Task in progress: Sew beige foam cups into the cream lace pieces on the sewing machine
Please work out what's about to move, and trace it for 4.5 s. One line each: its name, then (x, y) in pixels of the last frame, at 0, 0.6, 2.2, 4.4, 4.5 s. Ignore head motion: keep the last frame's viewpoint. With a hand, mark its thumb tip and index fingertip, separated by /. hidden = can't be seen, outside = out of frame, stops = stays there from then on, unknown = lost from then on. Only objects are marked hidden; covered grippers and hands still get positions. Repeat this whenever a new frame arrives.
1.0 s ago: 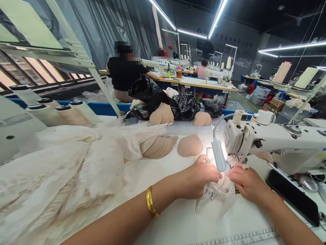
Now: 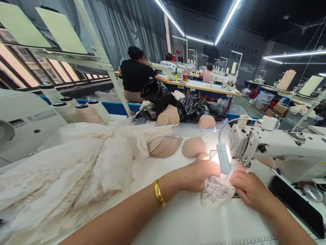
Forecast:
beige foam cup with cream lace piece: (220, 185) (222, 179) (226, 180) stops
left hand: (212, 183)/(210, 185) (209, 211)/(213, 191) (211, 174)/(215, 180) (209, 176)/(219, 179) (209, 176)/(219, 180)
right hand: (240, 183)/(235, 189) (237, 179)/(233, 185) (233, 183)/(225, 170) (240, 174)/(236, 173) (240, 174)/(236, 173)

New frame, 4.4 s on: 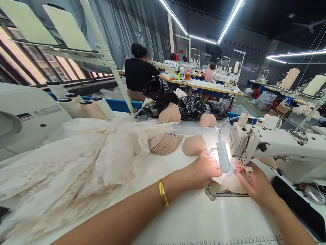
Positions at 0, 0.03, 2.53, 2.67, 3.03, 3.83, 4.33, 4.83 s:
beige foam cup with cream lace piece: (228, 179) (228, 179) (228, 179) (228, 181) (226, 181) (216, 156) (199, 208) (203, 212)
red-handled thread snips: hidden hidden hidden hidden hidden (260, 191) (265, 195) (235, 210)
left hand: (209, 174)/(218, 178) (209, 174)/(218, 178) (214, 178)/(218, 179) (216, 179)/(216, 181) (221, 191)/(214, 191) (219, 171)/(216, 173) (194, 168)/(205, 172) (200, 187)/(200, 190)
right hand: (240, 173)/(236, 172) (240, 173)/(236, 172) (239, 174)/(234, 170) (238, 176)/(233, 175) (233, 187)/(229, 192) (254, 187)/(250, 183) (265, 203)/(260, 197) (222, 208)/(222, 205)

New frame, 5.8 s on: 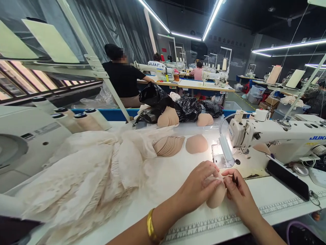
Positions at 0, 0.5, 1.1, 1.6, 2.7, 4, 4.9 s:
beige foam cup with cream lace piece: (216, 193) (217, 184) (215, 183) (215, 184) (221, 173) (220, 175) (222, 177)
red-handled thread snips: (235, 181) (232, 172) (228, 176) (228, 176) (235, 168) (229, 166) (229, 167)
left hand: (217, 180)/(217, 182) (219, 170)/(215, 175) (219, 170)/(215, 173) (218, 172)/(216, 176) (224, 164)/(221, 171) (225, 166)/(220, 170) (225, 167)/(221, 171)
right hand: (224, 178)/(220, 180) (224, 172)/(223, 173) (225, 177)/(223, 172) (225, 177)/(223, 173) (229, 167)/(233, 172) (233, 168)/(229, 167) (235, 168)/(230, 168)

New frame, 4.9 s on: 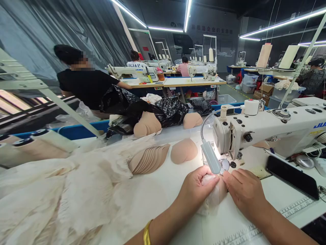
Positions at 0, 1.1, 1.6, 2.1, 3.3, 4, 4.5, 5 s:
beige foam cup with cream lace piece: (215, 191) (215, 191) (214, 191) (214, 191) (220, 183) (211, 201) (212, 201) (212, 205)
red-handled thread snips: (223, 176) (226, 177) (223, 175) (223, 175) (234, 173) (233, 179) (231, 177) (228, 180)
left hand: (218, 177)/(215, 182) (217, 175)/(213, 180) (217, 176)/(215, 181) (217, 175)/(215, 182) (214, 185)/(217, 184) (220, 177)/(215, 184) (220, 175)/(214, 181) (222, 179)/(216, 183)
right hand: (230, 176)/(224, 177) (228, 178)/(226, 178) (229, 177)/(225, 178) (232, 177)/(225, 179) (226, 172)/(227, 185) (223, 182)/(224, 179) (224, 176)/(227, 185) (222, 182)/(226, 189)

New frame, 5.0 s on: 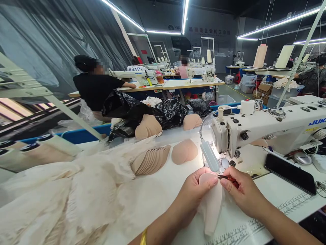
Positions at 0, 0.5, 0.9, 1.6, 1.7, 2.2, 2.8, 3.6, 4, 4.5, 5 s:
left hand: (221, 177)/(216, 181) (219, 177)/(216, 181) (219, 176)/(215, 182) (218, 175)/(216, 181) (218, 176)/(215, 182) (215, 171)/(209, 176) (216, 173)/(209, 180) (215, 171)/(210, 176) stops
right hand: (222, 180)/(226, 186) (222, 180)/(228, 188) (222, 179)/(228, 186) (222, 180)/(227, 186) (223, 178)/(228, 186) (223, 183)/(219, 172) (223, 180)/(214, 175) (223, 181)/(219, 179) (222, 181)/(219, 180) (223, 180)/(220, 180) (222, 179)/(222, 173)

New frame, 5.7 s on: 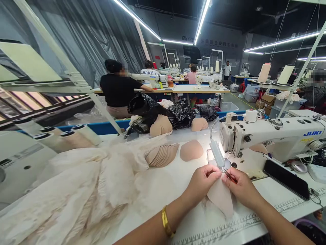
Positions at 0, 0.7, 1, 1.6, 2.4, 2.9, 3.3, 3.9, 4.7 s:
beige foam cup with cream lace piece: (220, 193) (223, 193) (221, 193) (216, 199) (216, 198) (217, 198) (218, 198) (218, 198) (214, 191)
red-handled thread snips: (230, 176) (232, 177) (234, 175) (230, 180) (231, 182) (231, 181) (231, 181) (230, 180) (250, 184)
left hand: (222, 172)/(220, 178) (223, 177)/(223, 178) (223, 175)/(222, 178) (222, 179)/(222, 181) (222, 177)/(221, 181) (222, 176)/(221, 181) (223, 176)/(221, 181) (223, 176)/(220, 181) (215, 183)/(215, 181)
right hand: (223, 177)/(231, 183) (224, 177)/(231, 182) (227, 176)/(228, 174) (225, 181)/(228, 188) (225, 181)/(230, 189) (225, 181)/(232, 189) (225, 181)/(231, 189) (225, 181)/(229, 188) (225, 205)/(218, 207)

